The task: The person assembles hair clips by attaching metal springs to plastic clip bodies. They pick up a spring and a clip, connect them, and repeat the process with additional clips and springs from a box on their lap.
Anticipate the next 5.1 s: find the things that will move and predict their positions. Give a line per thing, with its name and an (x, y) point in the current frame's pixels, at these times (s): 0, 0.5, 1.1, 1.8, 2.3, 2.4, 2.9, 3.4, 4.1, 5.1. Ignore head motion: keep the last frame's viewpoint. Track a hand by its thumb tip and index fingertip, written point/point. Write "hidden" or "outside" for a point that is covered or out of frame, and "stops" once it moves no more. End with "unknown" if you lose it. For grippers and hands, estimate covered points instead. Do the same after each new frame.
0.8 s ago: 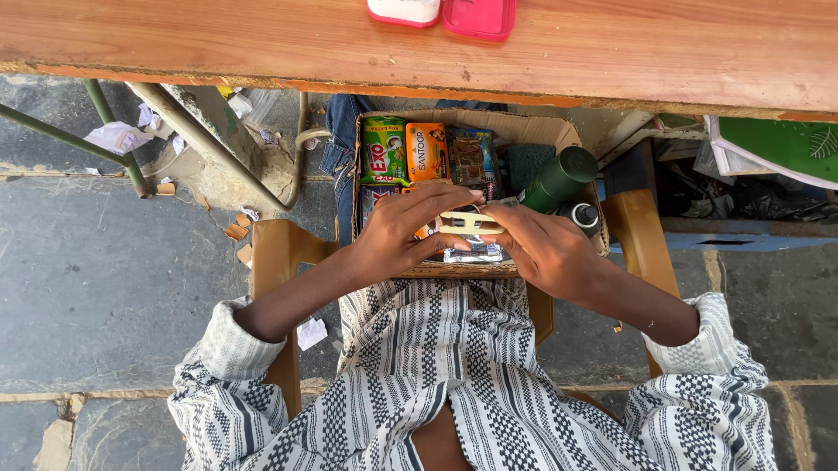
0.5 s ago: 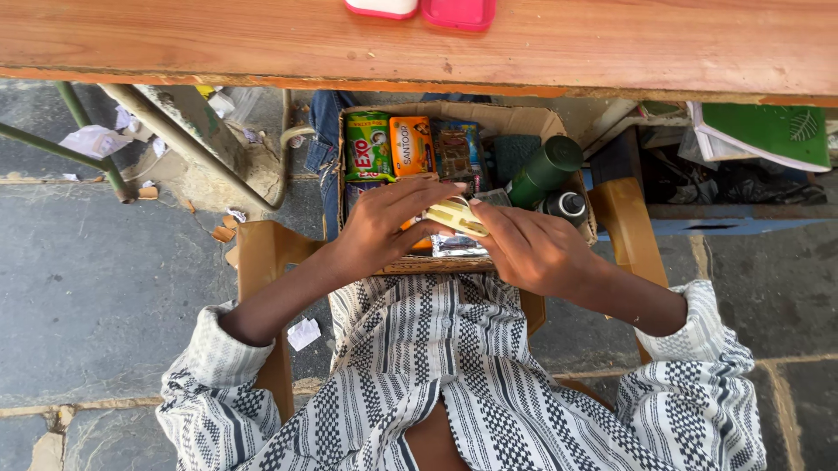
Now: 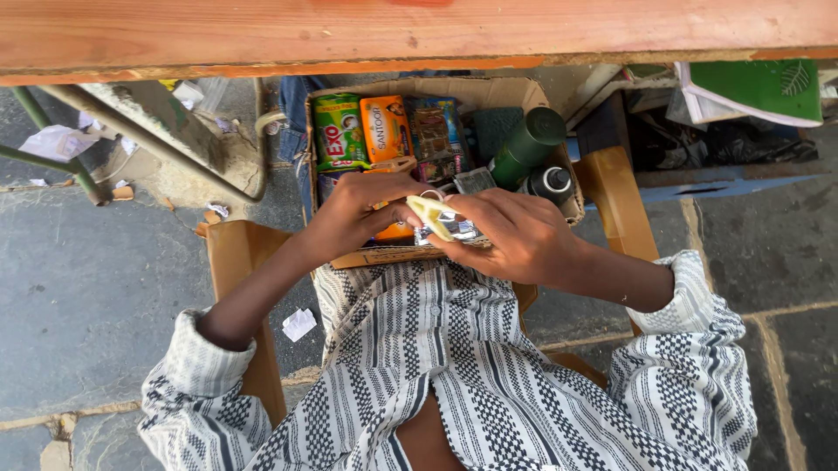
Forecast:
pale yellow plastic clip: (431, 216) (432, 227) (430, 225) (430, 230) stops
left hand: (415, 218)/(431, 187) (424, 221)/(450, 193) (420, 225)/(445, 193) (420, 229)/(443, 197) (419, 227)/(444, 197) (418, 228)/(444, 197) (420, 231)/(444, 200) (421, 234)/(445, 205) (421, 233)/(442, 206) (418, 234)/(432, 208)
right hand: (441, 241)/(454, 200) (430, 263)/(449, 210) (432, 256)/(449, 224) (429, 257)/(438, 210) (429, 257)/(437, 215) (430, 257)/(442, 216) (432, 255)/(446, 217) (432, 261)/(443, 224) (437, 263)/(439, 221) (432, 256)/(427, 215)

